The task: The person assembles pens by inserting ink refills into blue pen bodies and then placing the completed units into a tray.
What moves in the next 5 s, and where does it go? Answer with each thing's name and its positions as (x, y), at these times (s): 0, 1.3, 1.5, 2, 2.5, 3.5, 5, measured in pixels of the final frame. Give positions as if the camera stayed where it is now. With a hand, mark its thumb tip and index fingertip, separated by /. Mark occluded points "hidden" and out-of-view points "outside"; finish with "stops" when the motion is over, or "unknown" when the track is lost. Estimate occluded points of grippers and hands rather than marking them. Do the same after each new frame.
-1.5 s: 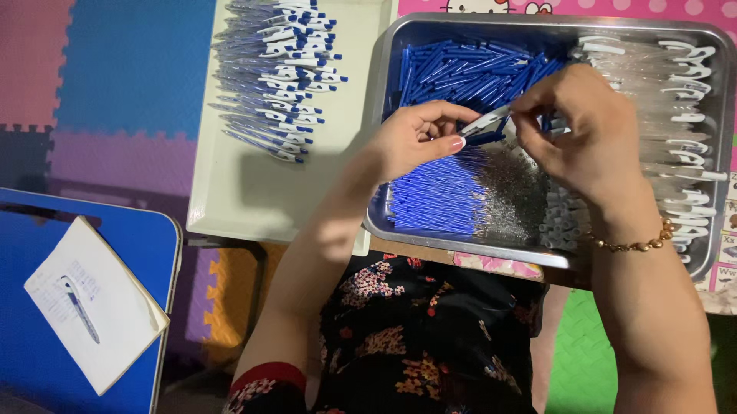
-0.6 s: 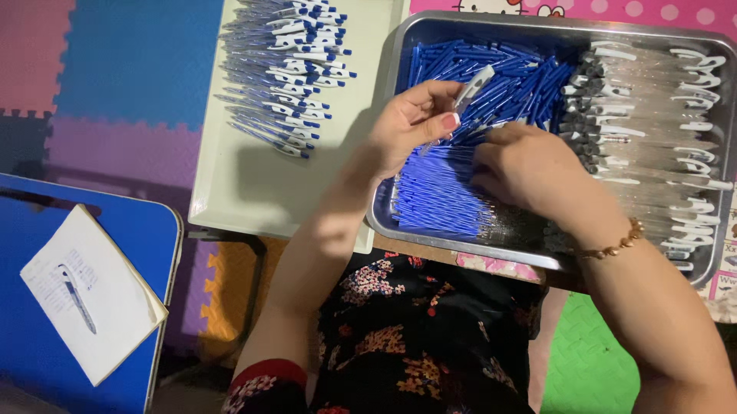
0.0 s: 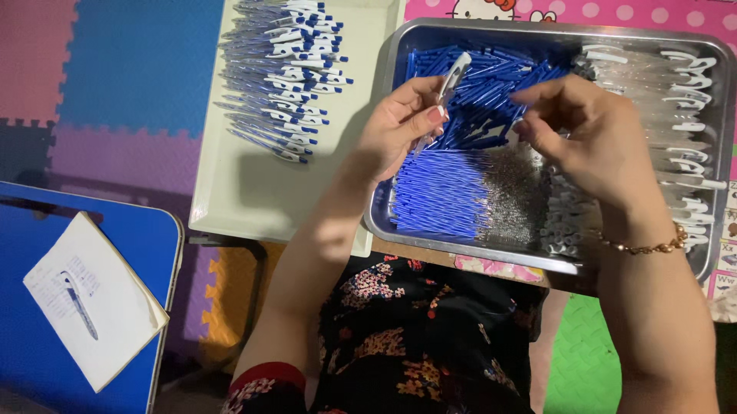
clear pen barrel with white clip: (441, 101) (465, 120) (470, 129) (469, 130) (464, 119) (460, 117) (469, 129)
thin blue ink refill: hidden (562, 60) (591, 65) (590, 63) hidden hidden hidden
blue pen plunger: hidden hidden hidden hidden hidden (556, 72) (516, 98)
left hand: (439, 114)/(448, 85) (460, 135)/(473, 109) (463, 143)/(476, 117) (464, 144)/(478, 120) (458, 132)/(472, 106) (457, 133)/(468, 104) (462, 143)/(477, 121)
right hand: (519, 127)/(516, 104) (545, 82)/(553, 97) (571, 67)/(590, 80) (575, 63)/(587, 76) (510, 92)/(509, 53) (536, 86)/(550, 80) (509, 83)/(529, 96)

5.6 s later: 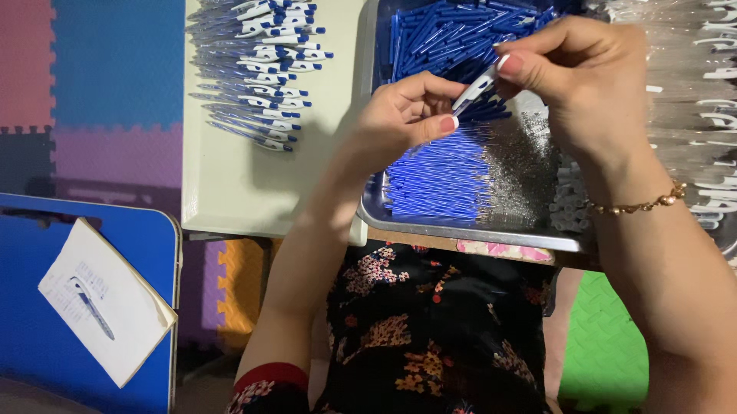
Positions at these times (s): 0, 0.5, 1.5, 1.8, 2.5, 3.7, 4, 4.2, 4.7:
right hand: (496, 58)/(506, 55) (503, 53)/(506, 47) (511, 45)/(507, 45) (507, 52)/(503, 50) (502, 50)/(517, 57) (500, 65)/(513, 62) (501, 65)/(515, 68) (502, 67)/(512, 70) (500, 51)/(512, 59)

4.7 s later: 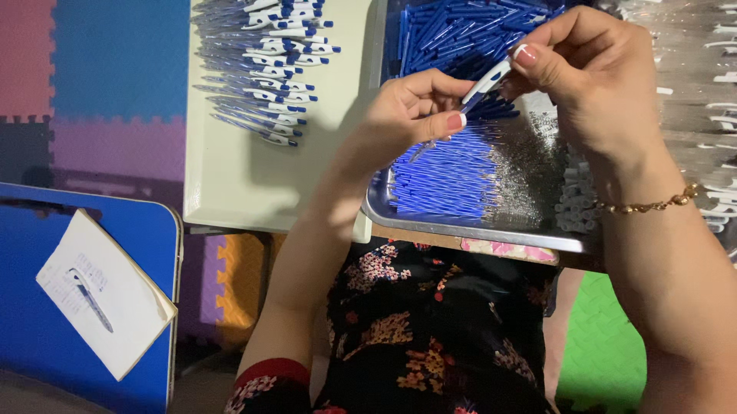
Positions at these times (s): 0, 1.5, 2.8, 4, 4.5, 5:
left hand: (465, 119)/(477, 94) (423, 125)/(419, 126) (447, 86)/(443, 78) (667, 149)/(675, 137) (675, 137)/(672, 136) (626, 96)/(653, 99)
right hand: (514, 48)/(525, 56) (523, 118)/(518, 112) (489, 87)/(484, 59) outside outside outside

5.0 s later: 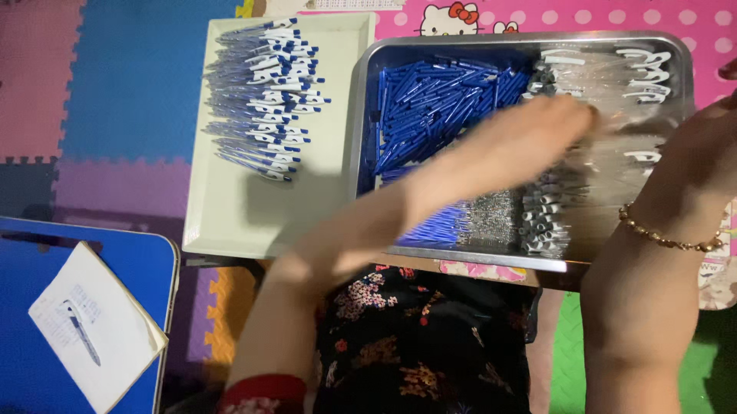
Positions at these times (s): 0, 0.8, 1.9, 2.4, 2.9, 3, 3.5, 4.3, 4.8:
clear pen barrel with white clip: hidden (401, 72) (422, 107) (412, 97) (425, 120) stops
thin blue ink refill: hidden hidden hidden (471, 167) (553, 75) (548, 77) (540, 85) (549, 63) (502, 86)
bunch of clear pen barrels: (599, 129) (397, 101) (396, 89) stops
left hand: (564, 135)/(586, 137) (389, 86)/(394, 73) (412, 118)/(427, 101) (402, 110)/(409, 96) (418, 124)/(428, 113) stops
right hand: (730, 66)/(726, 60) (492, 84)/(507, 68) (483, 163)/(484, 151) (496, 182)/(492, 174) (483, 100)/(500, 96) (479, 100)/(492, 101) (483, 94)/(490, 93) (502, 77)/(491, 81) (467, 111)/(474, 116)

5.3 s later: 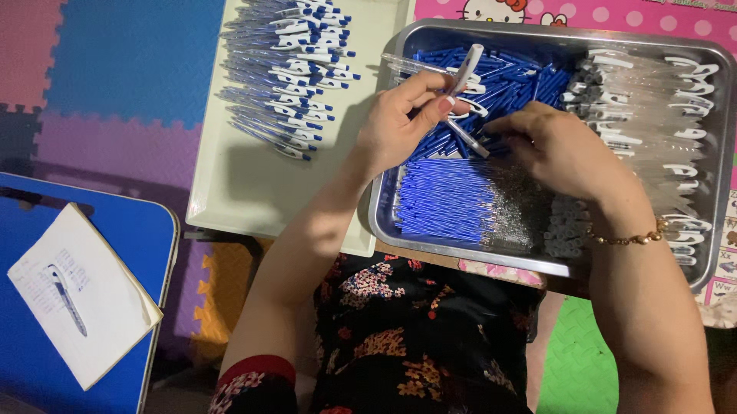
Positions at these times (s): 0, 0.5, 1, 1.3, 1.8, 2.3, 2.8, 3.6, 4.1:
clear pen barrel with white clip: (454, 91) (458, 96) (473, 118) (473, 119) (473, 111) (468, 109) (471, 109) (471, 116) (471, 118)
blue pen plunger: hidden hidden (568, 80) (564, 81) (553, 77) (539, 81) (529, 82) (522, 97) (527, 99)
left hand: (451, 102)/(460, 91) (455, 111)/(464, 97) (462, 121)/(478, 109) (462, 121)/(481, 109) (456, 117)/(474, 102) (453, 112)/(467, 106) (455, 113)/(469, 107) (458, 118)/(471, 122) (456, 119)/(454, 138)
right hand: (515, 146)/(487, 128) (509, 130)/(499, 126) (589, 69)/(607, 51) (585, 72)/(601, 54) (574, 69)/(590, 59) (559, 75)/(571, 69) (536, 82)/(548, 81) (520, 102)/(527, 91) (523, 101)/(531, 93)

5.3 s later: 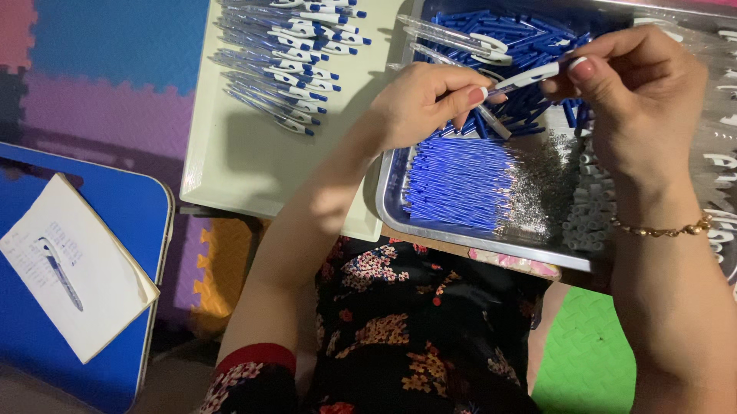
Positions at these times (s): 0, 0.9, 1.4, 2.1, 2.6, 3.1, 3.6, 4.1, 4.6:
clear pen barrel with white clip: (480, 109) (480, 109) (480, 109) (480, 109) (484, 104) (517, 92) (516, 98) (514, 99) (512, 108)
left hand: (481, 92)/(499, 91) (480, 93)/(499, 85) (481, 103)/(494, 99) (290, 53)/(291, 22) (457, 95)/(473, 89) (501, 103)/(513, 83) (504, 105)/(514, 90) (503, 106)/(512, 91) (505, 116)/(518, 103)
right hand: (573, 59)/(578, 60) (572, 57)/(580, 68) (568, 71)/(579, 73) (562, 60)/(570, 70) (536, 128)/(540, 120) (525, 163)/(560, 150) (547, 160)/(563, 150) (573, 131)/(565, 128) (595, 61)/(613, 52)

